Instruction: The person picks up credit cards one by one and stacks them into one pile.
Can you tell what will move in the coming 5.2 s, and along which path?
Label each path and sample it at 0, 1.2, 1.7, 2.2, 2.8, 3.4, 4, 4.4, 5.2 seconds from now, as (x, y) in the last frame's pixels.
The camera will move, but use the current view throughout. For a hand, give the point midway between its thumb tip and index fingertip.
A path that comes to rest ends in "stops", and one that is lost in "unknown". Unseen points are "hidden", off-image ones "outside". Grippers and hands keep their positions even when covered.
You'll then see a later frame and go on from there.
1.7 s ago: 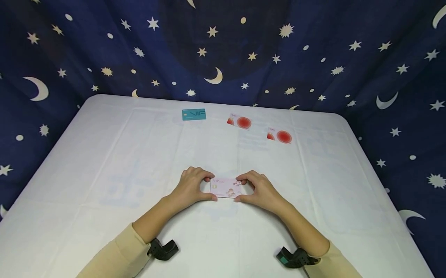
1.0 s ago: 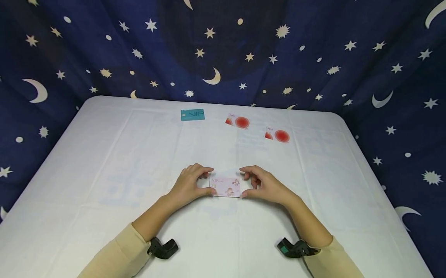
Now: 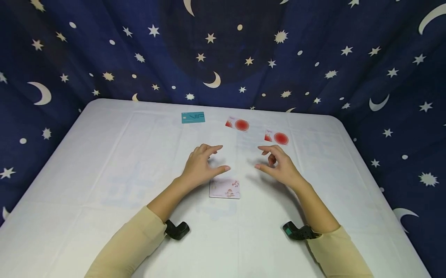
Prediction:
white card with red circles: (277, 137) (277, 137) (277, 137) (277, 137) (274, 140) (271, 142) (269, 145) stops
left hand: (233, 158) (263, 137) (270, 137) (272, 142) (275, 147) (272, 148) (268, 146) stops
right hand: (265, 159) (293, 142) (297, 140) (294, 142) (290, 145) (290, 144) (288, 147) stops

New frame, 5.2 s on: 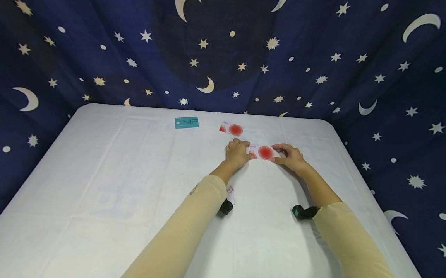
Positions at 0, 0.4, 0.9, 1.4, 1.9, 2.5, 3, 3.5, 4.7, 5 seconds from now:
white card with red circles: (261, 152) (262, 151) (259, 152) (255, 157) (249, 159) (240, 161) (231, 163) (225, 166) (221, 182) (221, 188)
left hand: (258, 150) (258, 149) (259, 152) (254, 156) (248, 159) (238, 163) (230, 166) (224, 167) (217, 184) (217, 190)
right hand: (280, 153) (281, 153) (275, 155) (270, 160) (265, 163) (255, 165) (248, 167) (242, 169) (239, 186) (238, 192)

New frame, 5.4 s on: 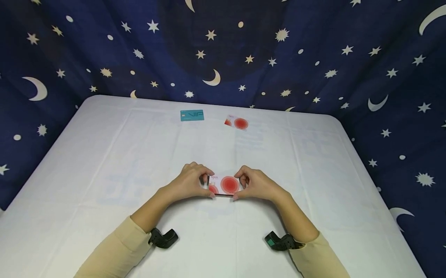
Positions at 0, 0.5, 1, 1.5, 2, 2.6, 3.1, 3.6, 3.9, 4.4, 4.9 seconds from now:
left hand: (221, 188) (221, 189) (220, 189) (220, 190) (220, 189) (216, 185) (212, 159) (217, 148) (223, 144) (233, 135) (237, 133)
right hand: (241, 189) (240, 191) (240, 192) (241, 192) (241, 192) (247, 180) (251, 167) (254, 151) (254, 145) (253, 136) (249, 135)

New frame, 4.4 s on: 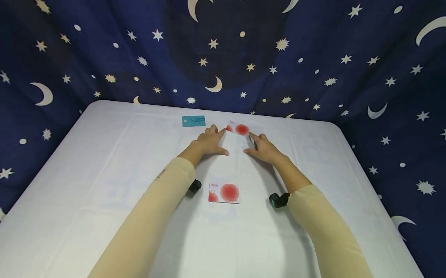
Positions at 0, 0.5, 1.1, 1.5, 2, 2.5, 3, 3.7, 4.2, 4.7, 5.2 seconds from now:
white card with red circles: (238, 129) (238, 128) (238, 129) (237, 128) (236, 132) (234, 137) (235, 138) (233, 140) stops

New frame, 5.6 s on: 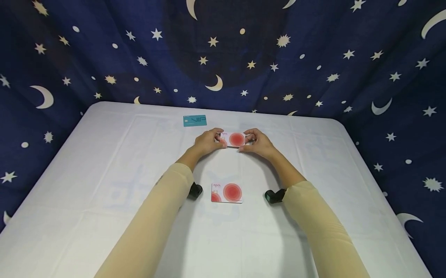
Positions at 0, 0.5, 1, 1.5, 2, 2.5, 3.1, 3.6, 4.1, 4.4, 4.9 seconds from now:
white card with red circles: (233, 139) (232, 140) (231, 144) (231, 146) (231, 150) (231, 154) (232, 163) (231, 173) (232, 179) (230, 182) (230, 183)
left hand: (232, 138) (232, 139) (231, 144) (231, 147) (230, 151) (229, 155) (229, 165) (227, 176) (228, 183) stops
right hand: (249, 141) (247, 142) (247, 146) (248, 149) (249, 153) (248, 158) (251, 168) (250, 177) (251, 184) (250, 186) (248, 189)

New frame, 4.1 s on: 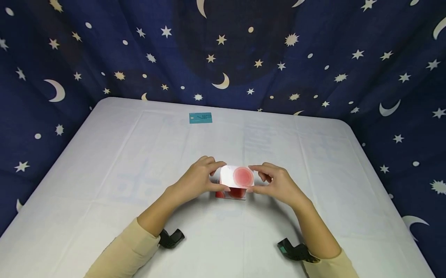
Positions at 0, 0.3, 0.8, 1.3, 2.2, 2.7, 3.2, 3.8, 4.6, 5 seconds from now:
white card with red circles: (237, 176) (236, 178) (235, 180) (233, 183) (231, 188) stops
left hand: (233, 179) (233, 181) (233, 183) (230, 186) (229, 190) (229, 190) (229, 190) (228, 190) (225, 183) (216, 165)
right hand: (256, 181) (255, 183) (253, 186) (251, 189) (250, 193) (249, 194) (249, 194) (249, 194) (252, 191) (253, 185)

